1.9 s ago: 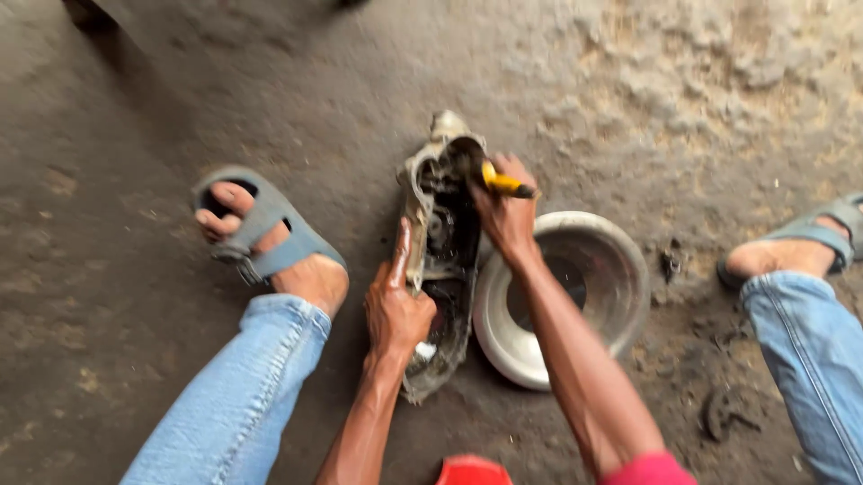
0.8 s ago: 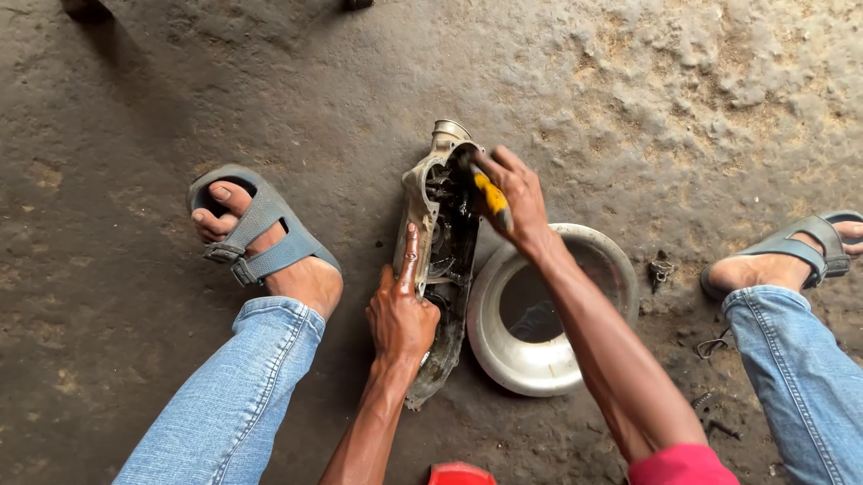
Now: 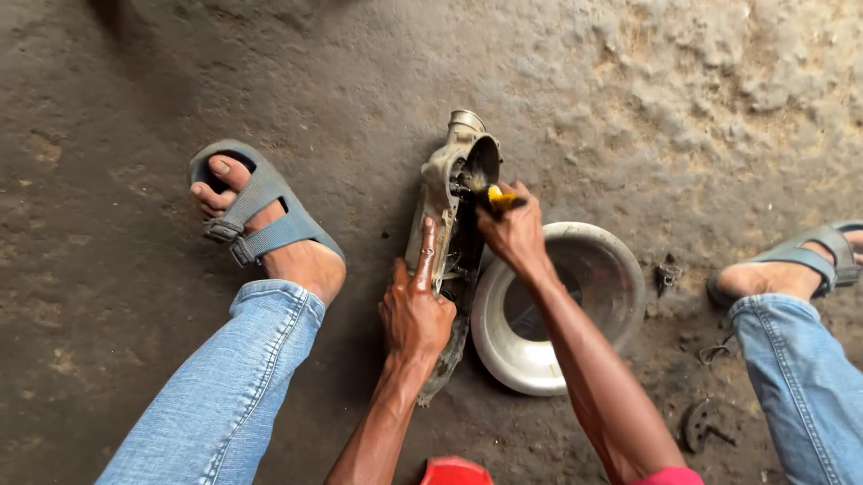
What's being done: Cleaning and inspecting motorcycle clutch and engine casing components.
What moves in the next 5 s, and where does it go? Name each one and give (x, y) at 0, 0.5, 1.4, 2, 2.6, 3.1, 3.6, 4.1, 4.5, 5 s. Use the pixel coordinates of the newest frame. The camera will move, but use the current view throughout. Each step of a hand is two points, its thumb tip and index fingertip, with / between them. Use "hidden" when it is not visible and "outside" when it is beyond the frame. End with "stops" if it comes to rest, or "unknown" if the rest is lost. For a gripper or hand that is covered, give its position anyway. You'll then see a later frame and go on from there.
metal engine casing cover: (450, 259) (450, 262) (450, 254) (446, 257) (447, 254) (447, 260) (453, 268) (452, 269) (453, 262) (457, 315)
yellow-handled cleaning brush: (495, 197) (505, 191) (520, 184) (494, 213) (493, 246) (494, 219) (519, 206) (492, 236) (626, 319) (573, 335)
left hand: (430, 292)/(424, 215) (431, 295)/(426, 219) (434, 296)/(425, 218) (436, 294)/(419, 220) (434, 292)/(421, 215) (433, 295)/(420, 222) (432, 299)/(421, 224) (433, 300)/(421, 226) (425, 294)/(414, 226) (398, 325)/(434, 240)
right hand: (487, 200)/(486, 187) (490, 200)/(498, 178) (493, 178)/(501, 155) (482, 217)/(483, 196) (488, 252)/(476, 221) (476, 229)/(478, 207) (495, 196)/(500, 176) (471, 223)/(483, 219) (593, 293)/(606, 273) (566, 326)/(583, 308)

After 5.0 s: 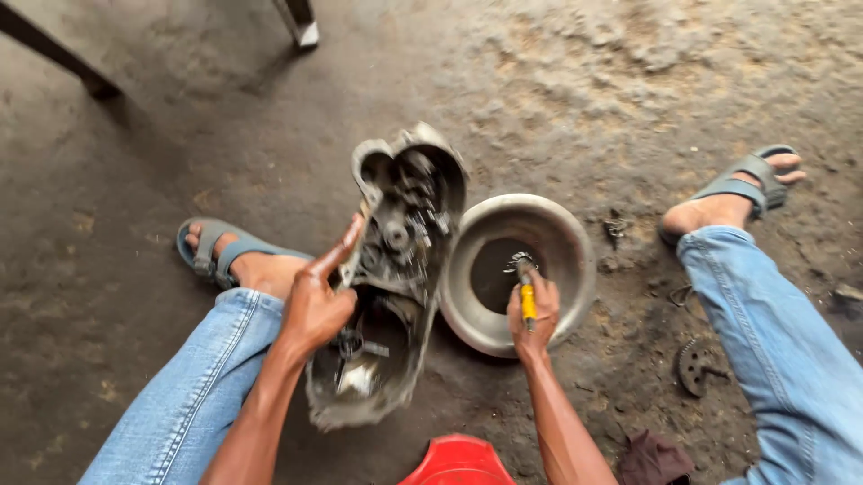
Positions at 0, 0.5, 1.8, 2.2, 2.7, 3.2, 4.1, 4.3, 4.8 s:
metal engine casing cover: (388, 276) (478, 337) (475, 333) (474, 337) (475, 332) (480, 334) (487, 332) stops
yellow-handled cleaning brush: (527, 294) (634, 344) (505, 305) (486, 316) (497, 303) (497, 300) (490, 307) (499, 294) (495, 295)
left hand: (341, 293)/(354, 217) (442, 331)/(464, 270) (444, 333)/(461, 284) (443, 333)/(457, 285) (445, 333)/(457, 283) (450, 333)/(465, 281) stops
right hand: (520, 287)/(530, 268) (613, 317)/(619, 301) (490, 291)/(492, 278) (468, 306)/(468, 296) (473, 308)/(474, 293) (484, 319)/(485, 296) (494, 320)/(497, 300) (488, 309)/(493, 301) (483, 300)/(493, 298)

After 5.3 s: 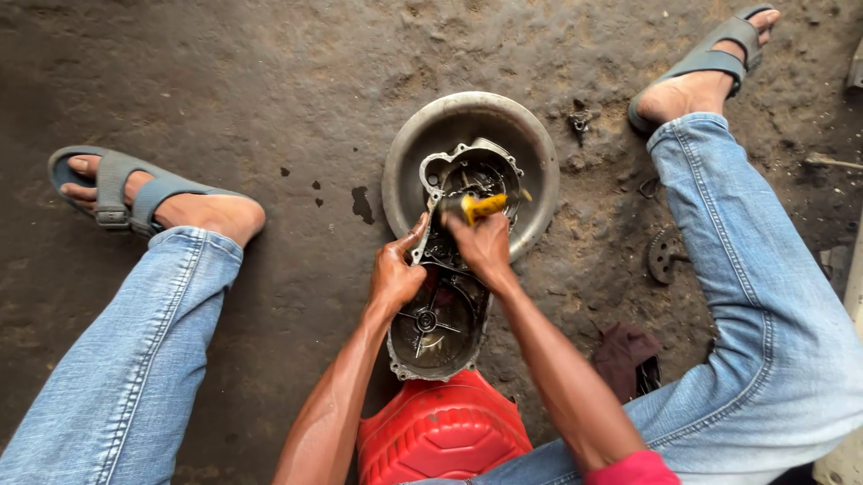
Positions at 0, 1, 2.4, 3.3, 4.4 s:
yellow-handled cleaning brush: (476, 206) (478, 194) (462, 181) (496, 180) (489, 179)
right hand: (441, 231)/(451, 224) (452, 193)/(457, 193) (457, 183)/(443, 163) (487, 163)/(487, 144) (491, 189)/(472, 169)

